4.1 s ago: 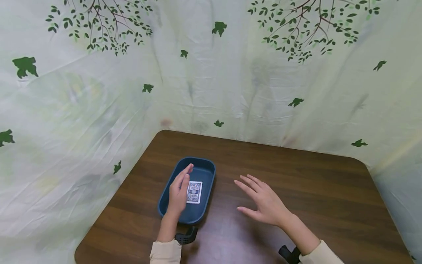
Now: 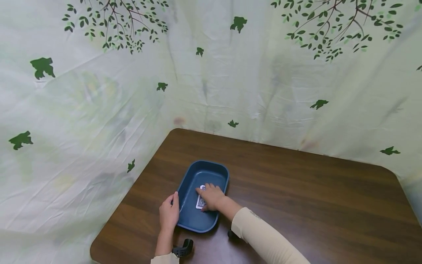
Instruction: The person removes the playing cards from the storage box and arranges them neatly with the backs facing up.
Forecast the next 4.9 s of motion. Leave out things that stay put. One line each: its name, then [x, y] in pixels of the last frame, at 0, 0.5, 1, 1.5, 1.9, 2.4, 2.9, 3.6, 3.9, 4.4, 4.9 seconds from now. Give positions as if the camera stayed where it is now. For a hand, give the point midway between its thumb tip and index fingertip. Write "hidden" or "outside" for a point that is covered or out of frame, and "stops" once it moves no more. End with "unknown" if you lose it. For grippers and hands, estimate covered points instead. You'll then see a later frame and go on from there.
blue-backed playing card: [204, 197] [201, 193] [211, 186] [233, 192] [238, 201] [241, 208] stops
right hand: [192, 200] [188, 198] [198, 192] [220, 198] [225, 205] [228, 213] [229, 214] [230, 215] [230, 215] [229, 215] [209, 189]

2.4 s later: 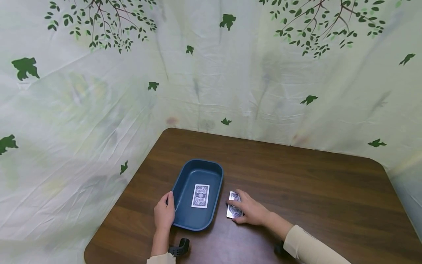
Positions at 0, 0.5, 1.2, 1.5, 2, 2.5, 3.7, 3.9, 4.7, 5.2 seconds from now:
right hand: [223, 211] [223, 212] [225, 212] [224, 212] [224, 212] [203, 188] [186, 201] stops

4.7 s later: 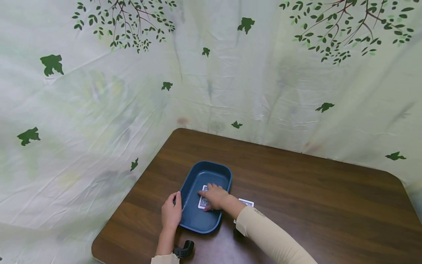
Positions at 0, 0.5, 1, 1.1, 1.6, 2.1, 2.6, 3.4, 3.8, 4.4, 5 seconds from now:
blue-backed playing card: [206, 197] [207, 197] [206, 189] [207, 187] [232, 189] [261, 213] [268, 217] stops
right hand: [194, 201] [194, 201] [194, 194] [195, 192] [220, 196] [248, 218] [255, 222] [256, 222] [256, 222] [256, 218] [228, 187]

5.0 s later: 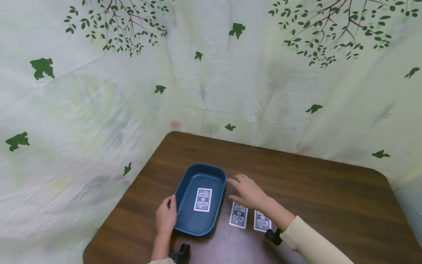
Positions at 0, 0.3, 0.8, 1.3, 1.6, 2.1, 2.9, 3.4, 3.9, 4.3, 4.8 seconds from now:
blue-backed playing card: [203, 199] [203, 199] [203, 199] [202, 200] [202, 200] [202, 201] [201, 200] [200, 200] [199, 192] [229, 192] [281, 210]
right hand: [222, 189] [204, 190] [191, 204] [191, 206] [190, 205] [191, 205] [188, 203] [189, 205] [188, 197] [217, 199] [268, 215]

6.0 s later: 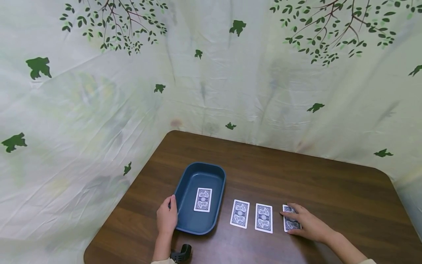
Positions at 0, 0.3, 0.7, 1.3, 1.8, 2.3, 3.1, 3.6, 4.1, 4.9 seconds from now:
right hand: [277, 222] [277, 221] [277, 218] [240, 186] [205, 192] [193, 200] [191, 205] [191, 203] [191, 203] [188, 206]

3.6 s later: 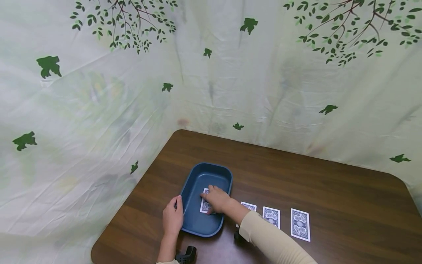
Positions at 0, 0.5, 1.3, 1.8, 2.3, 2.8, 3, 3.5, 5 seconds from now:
blue-backed playing card: [208, 201] [208, 201] [207, 201] [205, 196] [247, 195] [292, 215] [305, 221] [325, 229] [327, 230]
right hand: [197, 204] [197, 204] [195, 207] [193, 202] [233, 201] [277, 219] [290, 225] [308, 234] [309, 234]

